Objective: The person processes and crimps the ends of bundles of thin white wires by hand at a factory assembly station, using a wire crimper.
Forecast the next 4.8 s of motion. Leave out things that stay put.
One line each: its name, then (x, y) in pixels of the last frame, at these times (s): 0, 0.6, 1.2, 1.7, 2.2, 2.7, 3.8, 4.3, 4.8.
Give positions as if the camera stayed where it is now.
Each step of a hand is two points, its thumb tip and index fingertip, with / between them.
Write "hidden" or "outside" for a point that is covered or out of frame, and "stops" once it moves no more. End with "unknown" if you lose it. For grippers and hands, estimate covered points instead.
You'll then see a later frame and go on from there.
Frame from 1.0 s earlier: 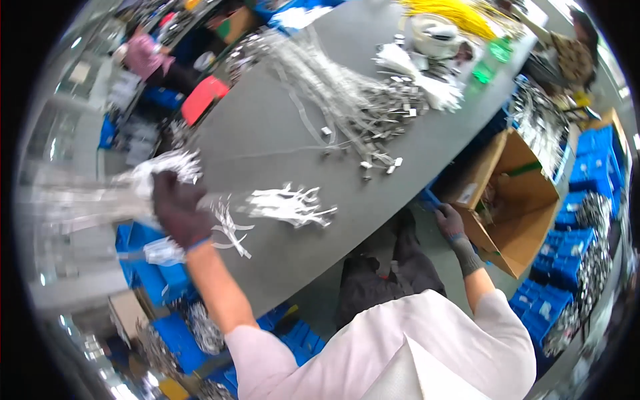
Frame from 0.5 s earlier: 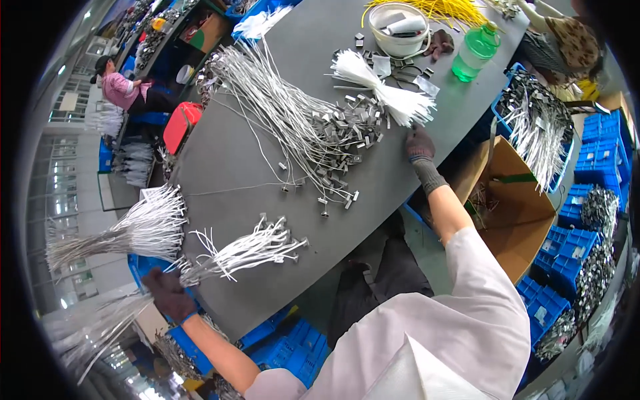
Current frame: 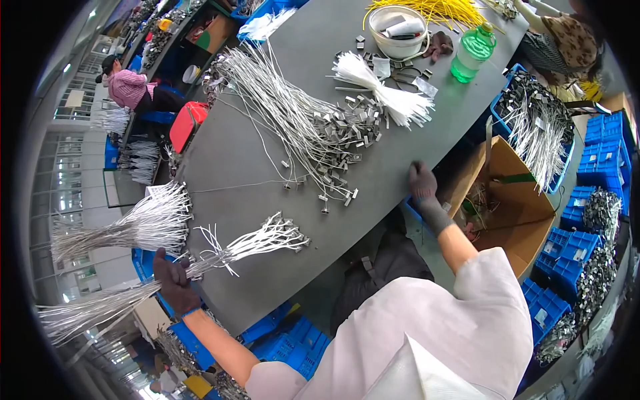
bundle of thin white wires with metal ends: (174, 278) (183, 280) (177, 278) (178, 272) (185, 255) (199, 267) (174, 277) (171, 271) (186, 268)
short white tie strip: hidden (400, 141) (316, 215) (208, 311) (216, 296) (226, 279) hidden (200, 269) (214, 265)
left hand: (157, 265)/(164, 253) (151, 272)/(159, 262) (193, 260)/(194, 242) (200, 272)/(211, 271) (205, 262)/(215, 263) (217, 280)/(214, 271) (202, 256)/(200, 246) (194, 256)/(190, 251) (185, 271)/(187, 260)
right hand: (409, 167)/(413, 163) (405, 161)/(410, 160) (247, 237)/(254, 232) (222, 323)/(223, 321) (225, 303)/(224, 297) (231, 276)/(246, 284) (201, 281)/(199, 271) (201, 267)/(204, 269) (229, 262)/(231, 252)

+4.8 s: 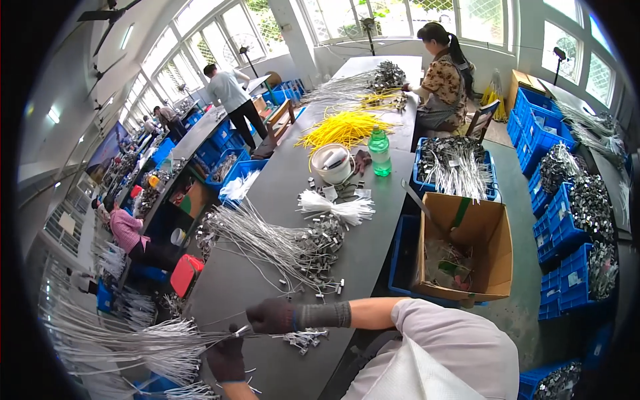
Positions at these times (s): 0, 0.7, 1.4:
bundle of thin white wires with metal ends: (214, 338) (200, 336) (217, 335)
short white tie strip: (241, 331) (214, 323) (242, 332)
left hand: (214, 339)/(215, 331) (231, 333)/(228, 325) (227, 337)/(232, 338)
right hand: (254, 323)/(255, 317) (234, 337)/(238, 332) (251, 328)/(254, 319)

